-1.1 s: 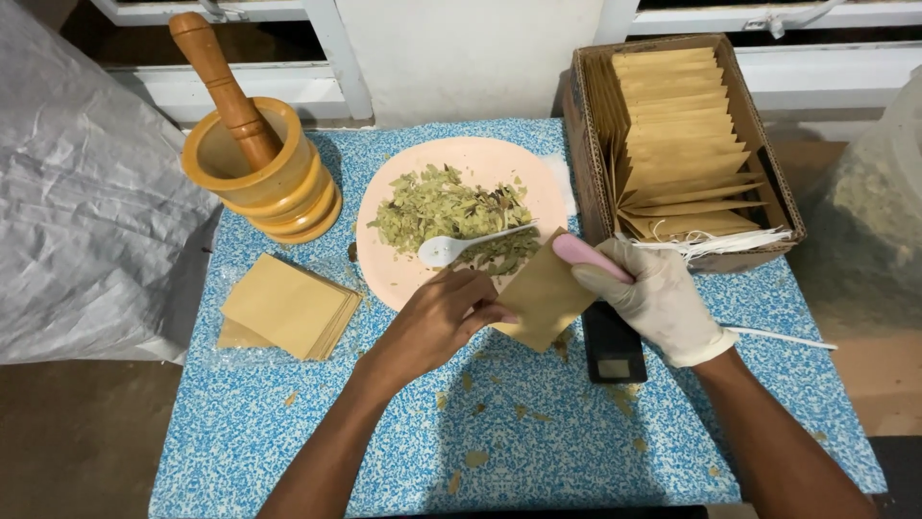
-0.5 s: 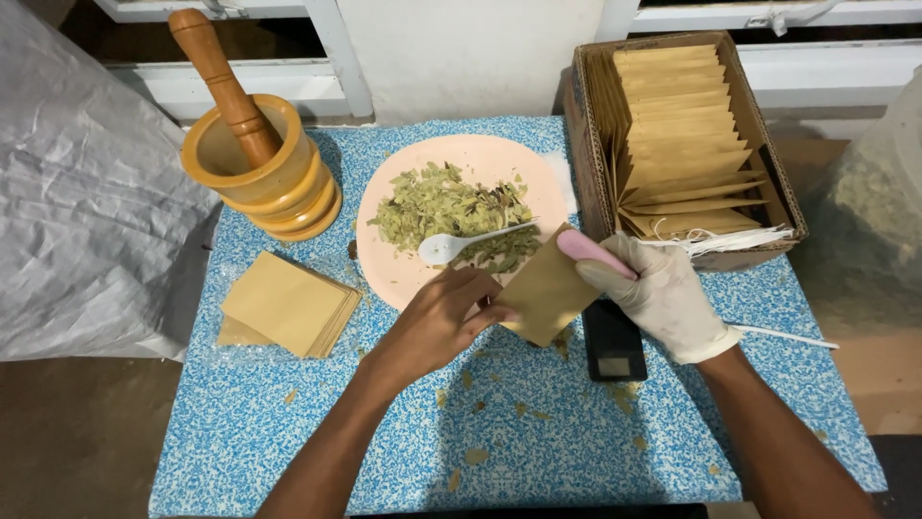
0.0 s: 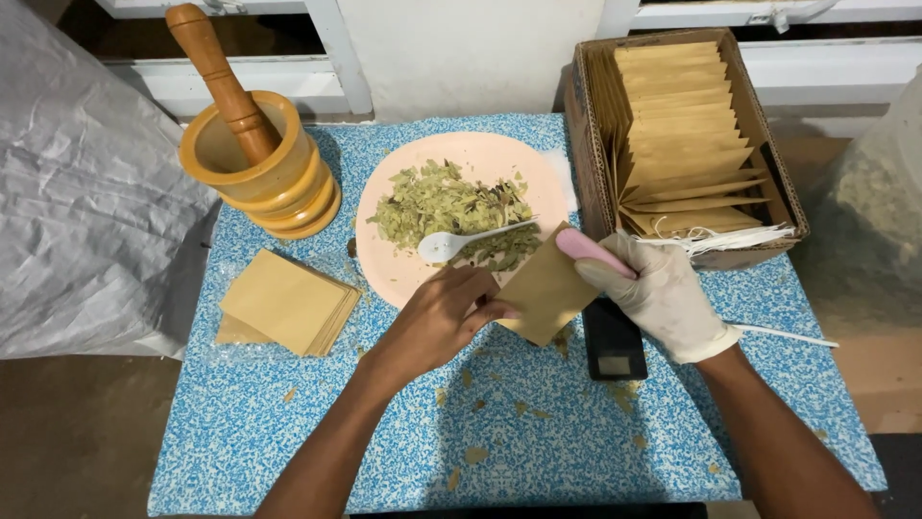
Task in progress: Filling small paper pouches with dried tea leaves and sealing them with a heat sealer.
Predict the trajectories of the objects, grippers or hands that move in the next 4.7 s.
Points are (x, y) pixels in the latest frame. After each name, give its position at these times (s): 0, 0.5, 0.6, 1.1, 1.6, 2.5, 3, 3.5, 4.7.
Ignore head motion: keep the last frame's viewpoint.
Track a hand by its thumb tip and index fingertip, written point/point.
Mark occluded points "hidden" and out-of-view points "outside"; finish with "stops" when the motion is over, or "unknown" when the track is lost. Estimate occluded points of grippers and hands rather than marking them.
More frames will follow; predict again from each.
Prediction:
brown paper pouch: (546, 287) (546, 287) (547, 287) (542, 292) (528, 312) (525, 312) (524, 309) (523, 307) (649, 158)
pink heat sealer iron: (615, 262) (615, 261) (616, 262) (609, 268) (587, 285) (588, 287) (588, 287) (598, 290) (744, 355)
left hand: (517, 311)/(495, 309) (518, 309)/(498, 308) (519, 308)/(501, 308) (519, 297)/(514, 295) (517, 288)/(514, 294) (513, 282)/(510, 292) (513, 284)/(505, 289) (511, 283)/(503, 289) (629, 160)/(622, 175)
right hand: (583, 264)/(594, 273) (584, 265)/(596, 275) (582, 265)/(595, 275) (572, 270)/(583, 283) (537, 290)/(551, 303) (534, 294)/(545, 299) (533, 294)/(544, 297) (549, 304)/(562, 292) (591, 279)/(645, 226)

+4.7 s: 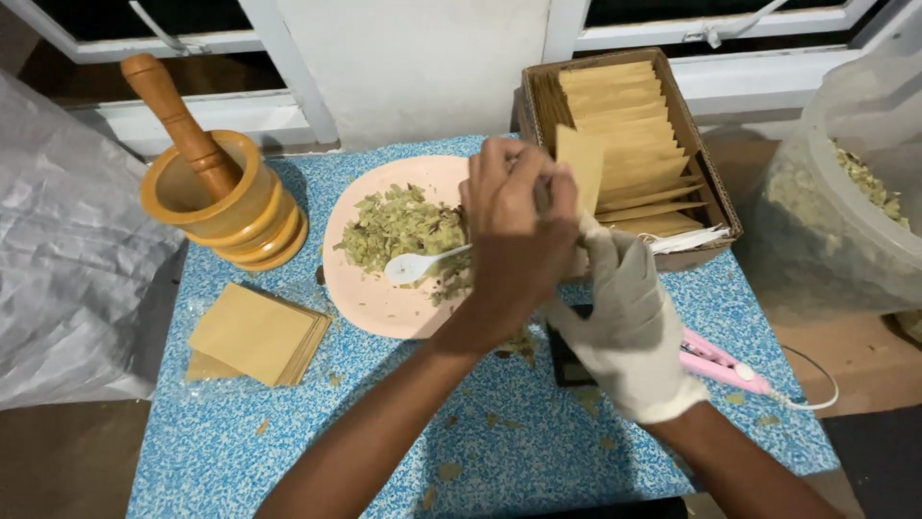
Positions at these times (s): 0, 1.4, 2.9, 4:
left hand: (559, 179)/(555, 193) (564, 184)/(555, 179) (585, 166)/(579, 131) (459, 303)/(450, 265)
right hand: (539, 291)/(583, 238) (583, 210)/(590, 187) (573, 229)/(581, 200) (499, 307)/(509, 262)

